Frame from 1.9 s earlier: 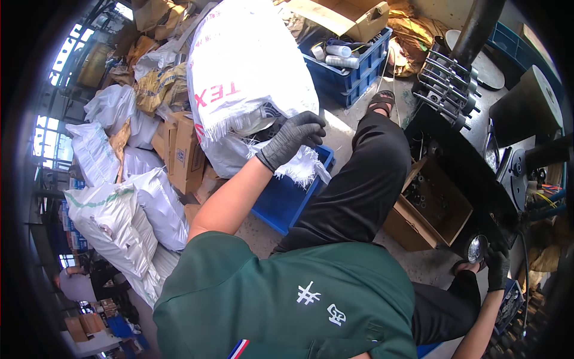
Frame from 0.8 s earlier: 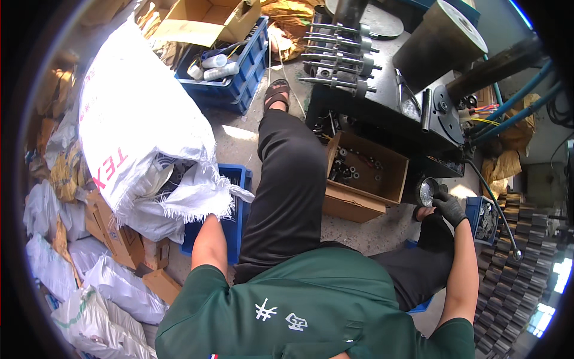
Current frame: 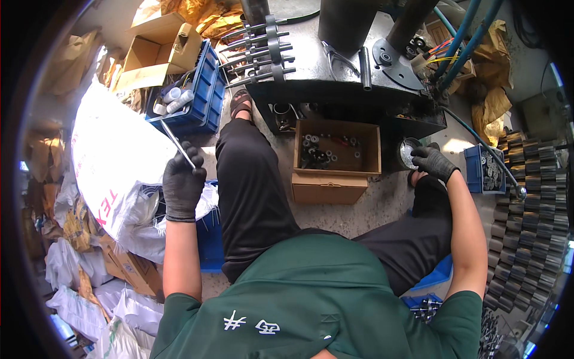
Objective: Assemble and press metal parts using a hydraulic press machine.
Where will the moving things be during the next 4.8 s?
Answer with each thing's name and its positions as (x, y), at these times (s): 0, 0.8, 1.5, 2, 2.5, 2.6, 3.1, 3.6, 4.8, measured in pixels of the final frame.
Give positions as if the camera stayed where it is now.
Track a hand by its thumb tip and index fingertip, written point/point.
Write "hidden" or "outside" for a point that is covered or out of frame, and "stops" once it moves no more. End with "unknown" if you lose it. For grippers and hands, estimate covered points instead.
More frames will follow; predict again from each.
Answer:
steel shaft: (178, 145) (333, 79) (359, 87) (385, 101) (395, 142) (393, 140) (387, 142) (385, 138) (395, 59)
small ball bearing: hidden hidden hidden hidden (408, 114) (406, 113) (397, 122) (396, 118) hidden
left hand: (177, 158)/(187, 143) (340, 91)/(349, 90) (360, 105)/(369, 102) (386, 128)/(390, 121) (386, 171)/(383, 160) (384, 169)/(381, 160) (380, 165)/(381, 155) (378, 162)/(378, 150) (381, 141)/(378, 130)
right hand: (416, 166)/(412, 162) (342, 152)/(337, 141) (337, 154)/(329, 146) (382, 158)/(372, 151) (412, 121)/(410, 107) (410, 121)/(408, 106) (405, 117)/(393, 112) (403, 114)/(390, 113) (394, 58)/(393, 56)

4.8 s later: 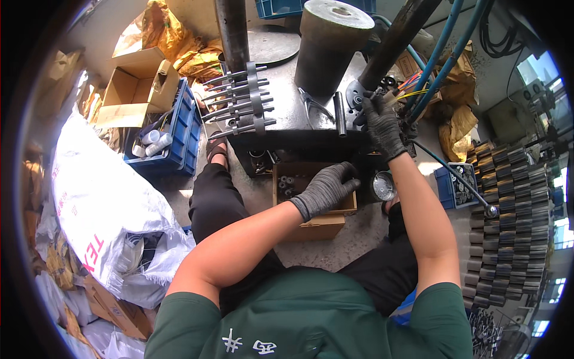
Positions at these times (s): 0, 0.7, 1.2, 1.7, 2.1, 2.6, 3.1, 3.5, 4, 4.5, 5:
steel shaft: (366, 101) (436, 259) (401, 271) (397, 268) (398, 268) (408, 269) (468, 246) (396, 197) (372, 191) (372, 189) (363, 201)
small ball bearing: hidden hidden hidden hidden hidden hidden hidden (394, 202) (365, 194) (364, 191) (360, 201)
round slotted metal rotor: hidden hidden hidden hidden hidden (405, 264) (461, 242) (386, 180) (374, 175) (375, 176) (370, 186)
left hand: (356, 181)/(353, 171) (320, 214)/(326, 206) (278, 215)/(280, 206) (272, 212)/(273, 204) (274, 213)/(275, 205) (283, 214)/(283, 205) (327, 215)/(330, 207) (361, 220)/(367, 204) (359, 202)/(359, 190) (353, 202)/(354, 190) (354, 212)/(355, 195)
right hand: (366, 100)/(364, 97) (442, 247)/(436, 249) (400, 272)/(400, 268) (394, 263)/(396, 260) (394, 263)/(397, 262) (405, 265)/(404, 268) (464, 244)/(460, 241) (396, 186)/(386, 179) (393, 169)/(374, 162) (391, 173)/(380, 164) (372, 187)/(364, 170)

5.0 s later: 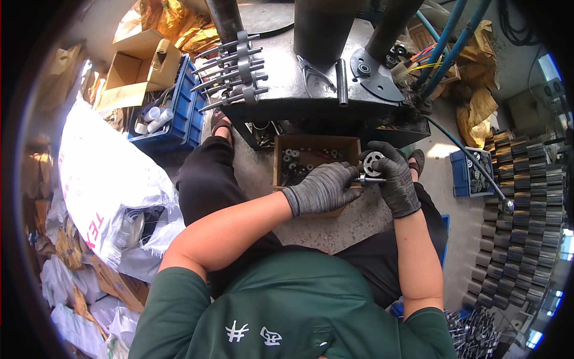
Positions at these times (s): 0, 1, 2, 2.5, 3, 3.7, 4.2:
steel shaft: (366, 180) (342, 121) (354, 128) (347, 134) outside outside outside
small ball bearing: (362, 180) hidden (354, 113) (346, 120) hidden hidden hidden
round slotted metal rotor: (374, 163) (392, 137) outside stops
dark steel sleeve tube: (342, 83) (342, 83) (346, 81) (340, 81) outside hidden hidden
blue press lever with ball knob: (471, 157) (471, 157) (471, 157) (456, 142) (469, 131) (467, 109) (460, 152)
left hand: (356, 191)/(358, 172) (344, 120)/(351, 141) (360, 122)/(358, 111) (355, 131)/(353, 115) (323, 2)/outside outside outside
right hand: (376, 165)/(368, 146) (394, 140)/(394, 126) outside (485, 164)/(490, 157) (512, 119)/(519, 104) (502, 65)/(502, 68) (472, 197)/(472, 177)

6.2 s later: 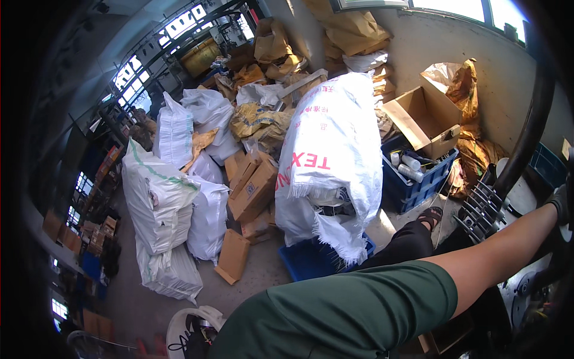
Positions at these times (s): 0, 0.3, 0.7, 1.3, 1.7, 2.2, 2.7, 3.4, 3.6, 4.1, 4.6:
round slotted metal rotor: (566, 212) (566, 212) (566, 212) (566, 212) (566, 212) (566, 212) (566, 212) (566, 212) (566, 212) (558, 193) (562, 198)

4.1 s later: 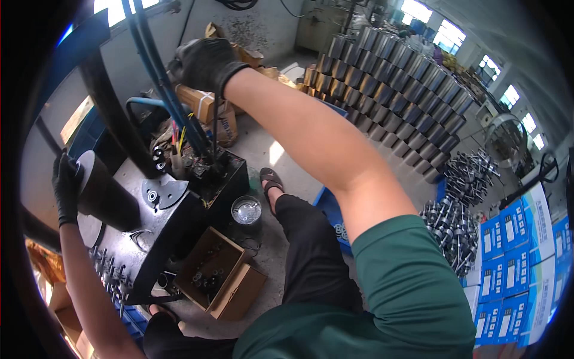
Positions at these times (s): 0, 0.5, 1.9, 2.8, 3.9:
steel shaft: hidden hidden (195, 252) (159, 266) (106, 258)
small ball bearing: hidden hidden (187, 244) hidden (90, 259)
round slotted metal rotor: (77, 172) (74, 175) (203, 258) (176, 271) (123, 261)
dark steel sleeve tube: (50, 139) (57, 171) (158, 220) (162, 211) (162, 211)
blue press lever with ball knob: (193, 112) (212, 123) (263, 152) stops
left hand: (64, 158)/(66, 149) (73, 179)/(71, 165) (181, 236)/(192, 237) (165, 265)/(159, 254) (113, 254)/(106, 249)
right hand: (171, 67)/(186, 64) (188, 71)/(197, 70) (200, 239)/(200, 239) (189, 259)/(176, 254) (193, 256)/(193, 264)

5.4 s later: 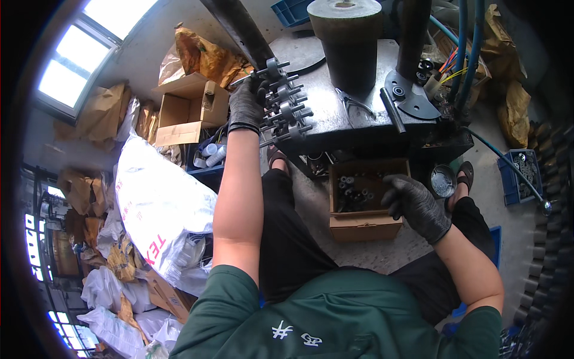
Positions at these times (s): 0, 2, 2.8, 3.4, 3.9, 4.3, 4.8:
steel shaft: hidden hidden (192, 141) (337, 112) (357, 116) (349, 119) (341, 123)
left hand: (257, 86)/(258, 78) (269, 261)/(267, 259) (216, 145)/(213, 131) (353, 124)/(356, 119) (371, 145)/(367, 135) (367, 140)/(364, 138) (359, 144)/(358, 139)
right hand: (398, 181)/(385, 181) (445, 201)/(441, 193) (436, 203)/(431, 195) (373, 205)/(369, 193) (358, 206)/(353, 193) (361, 206)/(354, 193) (367, 203)/(360, 191)

